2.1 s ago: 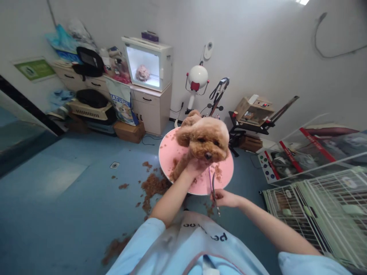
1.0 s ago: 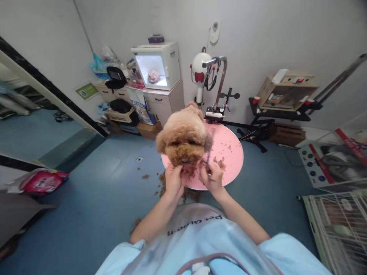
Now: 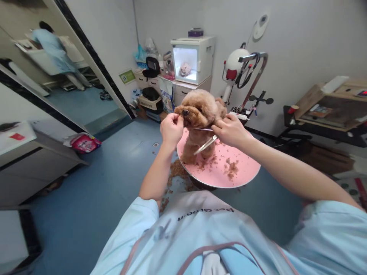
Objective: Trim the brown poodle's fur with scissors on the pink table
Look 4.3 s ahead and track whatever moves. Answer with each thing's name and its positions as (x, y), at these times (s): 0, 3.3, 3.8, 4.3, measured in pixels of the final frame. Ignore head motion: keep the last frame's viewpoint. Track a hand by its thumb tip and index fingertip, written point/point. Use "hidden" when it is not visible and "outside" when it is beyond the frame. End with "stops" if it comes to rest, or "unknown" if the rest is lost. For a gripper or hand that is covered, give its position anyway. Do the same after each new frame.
curved silver scissors: (206, 144) hidden (197, 137) hidden
purple grooming comb: (201, 130) (215, 168) stops
brown poodle: (201, 121) (217, 129) (220, 127) (222, 126)
left hand: (181, 118)/(181, 122) (199, 122)/(194, 125) stops

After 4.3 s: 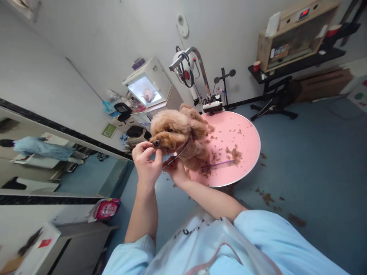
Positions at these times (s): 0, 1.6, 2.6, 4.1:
curved silver scissors: hidden (196, 170) hidden (177, 155)
left hand: (159, 149)/(158, 154) (178, 166)/(174, 159) (162, 171)/(163, 162) (170, 171)/(165, 164)

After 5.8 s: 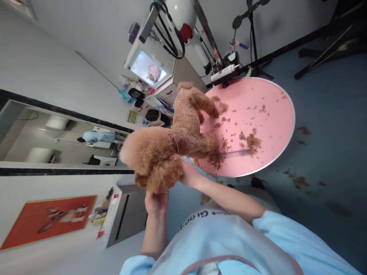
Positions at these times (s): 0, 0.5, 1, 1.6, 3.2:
curved silver scissors: (177, 151) (177, 151) (181, 155) (183, 156) (177, 150)
right hand: (176, 175)/(172, 168) (176, 171)/(172, 164) (178, 170)/(178, 165) (183, 169)/(183, 165) (177, 173)/(173, 165)

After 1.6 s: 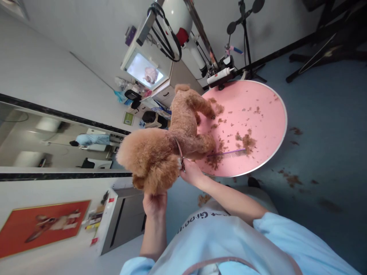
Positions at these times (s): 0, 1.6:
curved silver scissors: (181, 157) (175, 151)
right hand: (181, 170)/(181, 166) (175, 174)/(171, 166)

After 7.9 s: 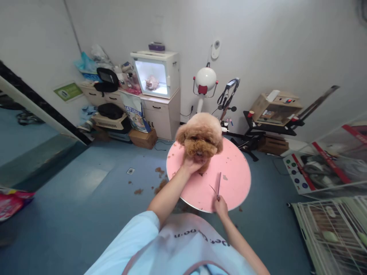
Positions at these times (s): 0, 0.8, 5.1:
curved silver scissors: (217, 196) (214, 173) hidden
brown poodle: (201, 140) hidden (215, 138)
right hand: (216, 195)/(216, 198) (231, 180)/(216, 186) unknown

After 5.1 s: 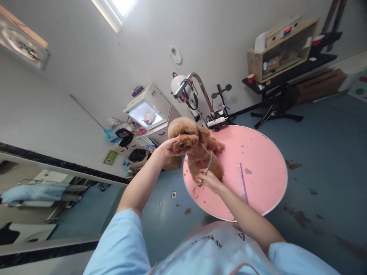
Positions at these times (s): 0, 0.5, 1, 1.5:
curved silver scissors: hidden (182, 160) (183, 163) (188, 165)
left hand: (182, 136)/(189, 139) (185, 139)/(192, 143) (186, 141)/(194, 143) (185, 144)/(191, 145)

